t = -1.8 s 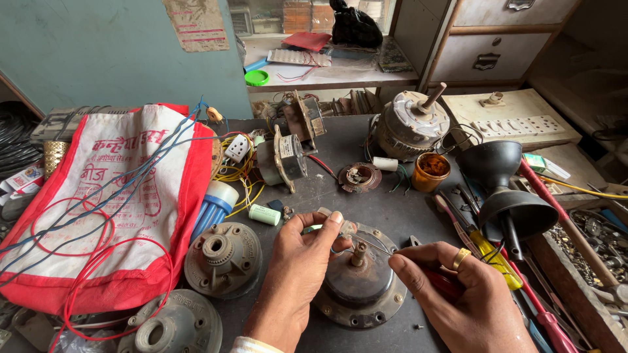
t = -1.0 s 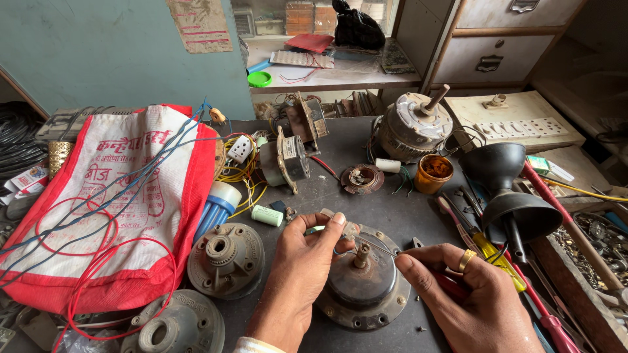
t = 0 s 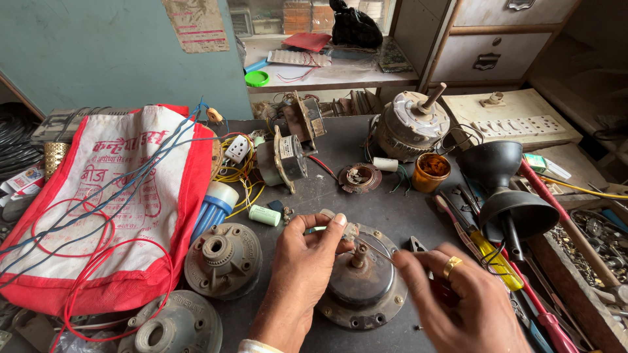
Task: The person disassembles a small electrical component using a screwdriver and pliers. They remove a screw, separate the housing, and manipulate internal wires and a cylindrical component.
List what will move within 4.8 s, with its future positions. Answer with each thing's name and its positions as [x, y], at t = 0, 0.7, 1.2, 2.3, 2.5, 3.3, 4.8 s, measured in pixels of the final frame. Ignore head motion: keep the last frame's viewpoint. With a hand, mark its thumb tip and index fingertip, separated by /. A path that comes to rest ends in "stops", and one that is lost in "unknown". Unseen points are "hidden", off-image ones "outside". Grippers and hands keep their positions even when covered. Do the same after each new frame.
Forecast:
red-handled screwdriver: [438, 284] [428, 275] [441, 288] [439, 264] [438, 252] [440, 237] [440, 294]
translucent plastic terminal connector: [348, 230] [350, 230] [349, 231] [351, 232] [354, 227] [384, 205] [358, 234]
pale green capacitor with blue wires: [315, 230] [317, 229] [316, 229] [316, 229] [325, 228] [329, 223] [329, 223]
left hand: [343, 214]/[334, 223] [344, 218]/[336, 224] [342, 214]/[334, 224] [343, 213]/[338, 222] [357, 223]/[352, 228] [347, 241]/[346, 219] [359, 225]/[365, 233]
right hand: [399, 273]/[400, 263] [397, 260]/[402, 251] [397, 277]/[405, 270] [412, 271]/[419, 256] [400, 239]/[402, 233] [401, 217]/[390, 226] [419, 310]/[426, 298]

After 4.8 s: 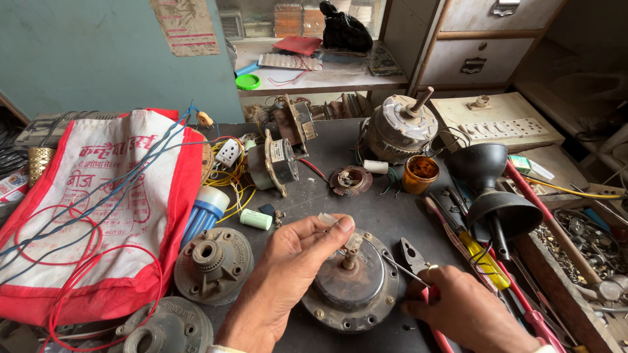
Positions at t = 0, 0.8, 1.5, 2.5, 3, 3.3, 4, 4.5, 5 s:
red-handled screwdriver: [428, 292] [425, 257] [425, 253] [422, 256] [420, 262] [422, 265] [424, 270] [437, 250] [467, 229]
translucent plastic terminal connector: [345, 235] [351, 241] [353, 243] [355, 232] [354, 237] [355, 239] [354, 236] [340, 230] [330, 224]
left hand: [346, 226]/[352, 234] [336, 226]/[351, 226] [345, 228]/[356, 230] [345, 224]/[364, 228] [348, 230]/[365, 234] [348, 232]/[350, 226] [347, 231]/[360, 235] [338, 222]/[349, 223] [325, 220]/[329, 212]
right hand: [408, 308]/[415, 296] [374, 250]/[379, 247] [372, 245]/[372, 243] [376, 241]/[373, 235] [371, 254]/[370, 240] [371, 258]/[367, 244] [372, 258]/[370, 242] [439, 232]/[420, 225] [440, 227]/[435, 214]

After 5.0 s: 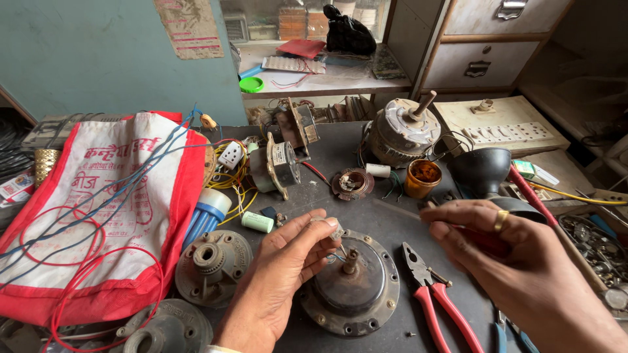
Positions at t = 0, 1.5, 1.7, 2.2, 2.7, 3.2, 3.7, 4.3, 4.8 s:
red-handled screwdriver: [471, 236] [451, 223] [434, 224] [435, 223] [433, 225] [433, 223] [432, 223] [452, 219] [433, 248]
translucent plastic terminal connector: [334, 229] [339, 235] [339, 234] [343, 234] [342, 233] [342, 234] [342, 235] [342, 238] [375, 219]
left hand: [328, 225]/[333, 217] [340, 225]/[336, 223] [337, 229]/[337, 223] [340, 228]/[337, 224] [338, 230]/[337, 223] [339, 227]/[334, 223] [340, 226]/[332, 221] [342, 227]/[335, 221] [367, 232]/[347, 212]
right hand: [444, 234]/[439, 220] [436, 223]/[467, 179] [446, 219]/[467, 175] [460, 220]/[471, 179] [454, 217]/[466, 181] [455, 219]/[468, 179] [455, 215]/[465, 179] [480, 209]/[476, 179] [393, 250]/[393, 227]

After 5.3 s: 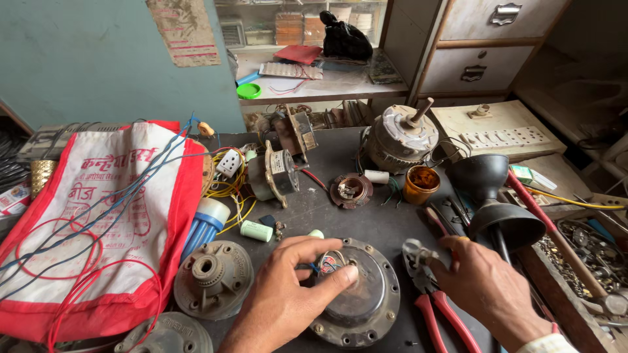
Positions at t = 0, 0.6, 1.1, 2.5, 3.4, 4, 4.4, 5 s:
red-handled screwdriver: [425, 267] [416, 277] [422, 281] [428, 253] [431, 265] [438, 258] [447, 251] [455, 253]
round dark fan motor: [351, 294] [351, 294] [356, 296] [366, 298] [369, 300] [366, 302] stops
pale green capacitor with blue wires: [315, 236] [319, 237] [334, 232] [377, 230] [391, 244] [401, 269] stops
left hand: [348, 274]/[336, 242] [335, 249]/[316, 238] [357, 288]/[353, 259] [387, 269]/[361, 249] [381, 262]/[370, 257] [396, 270]/[373, 257] [391, 266]/[378, 260] [392, 268]/[380, 267]
right hand: [430, 264]/[443, 244] [375, 283]/[375, 266] [380, 298]/[389, 287] [398, 238]/[391, 223] [396, 269]/[391, 264] [400, 248]/[400, 262] [414, 246]/[407, 260] [415, 249]/[407, 252]

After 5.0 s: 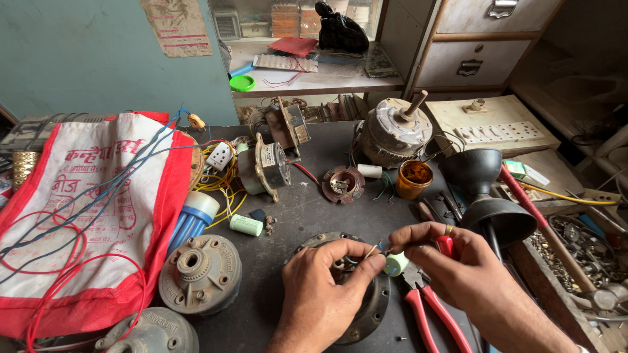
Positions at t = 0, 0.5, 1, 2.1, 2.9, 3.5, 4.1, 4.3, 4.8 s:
red-handled screwdriver: [446, 247] [442, 251] [441, 252] [442, 252] [439, 253] [432, 262] [469, 235] [459, 240] [405, 266]
pale green capacitor with blue wires: [395, 264] [393, 263] [393, 261] [400, 275] [403, 282] [402, 285] [432, 240] [425, 234] [392, 228]
left hand: [382, 262]/[370, 261] [382, 259]/[371, 256] [381, 257]/[369, 254] [378, 251]/[372, 261] [379, 256]/[371, 255] [378, 255]/[370, 254] [342, 240]/[346, 228] [333, 274]/[334, 244] [343, 278]/[347, 252]
right hand: [406, 243]/[399, 246] [400, 250]/[391, 248] [396, 257]/[388, 243] [409, 239]/[405, 243] [400, 248]/[392, 246] [390, 267]/[387, 262] [438, 226]/[428, 216] [423, 233]/[429, 216] [365, 271]/[365, 265]

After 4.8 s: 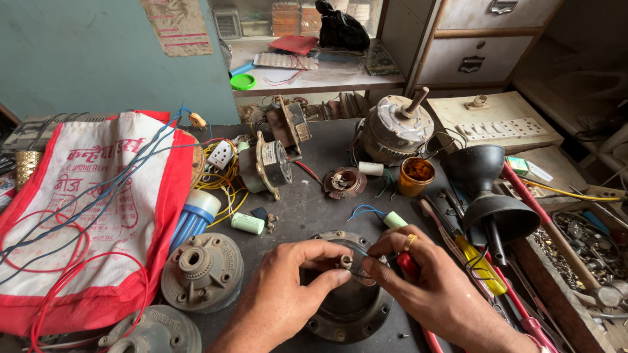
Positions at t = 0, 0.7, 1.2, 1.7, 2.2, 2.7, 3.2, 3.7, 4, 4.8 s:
red-handled screwdriver: [407, 264] [400, 277] [407, 269] [416, 259] [427, 256] [414, 284] [406, 275] [428, 271] [405, 264] [412, 260]
left hand: [344, 276]/[348, 250] [342, 276]/[345, 254] [345, 243]/[341, 240] [345, 243]/[346, 237] [348, 257]/[344, 253] [342, 253]/[339, 245] [346, 254]/[347, 252] [346, 252]/[342, 247] [348, 253]/[342, 250] [359, 264]/[355, 255]
right hand: [366, 269]/[367, 263] [361, 277]/[358, 259] [365, 276]/[366, 269] [359, 261]/[363, 248] [375, 259]/[386, 252] [382, 284]/[368, 262] [367, 264]/[365, 244] [379, 281]/[384, 274] [367, 259]/[367, 252] [366, 253]/[368, 245]

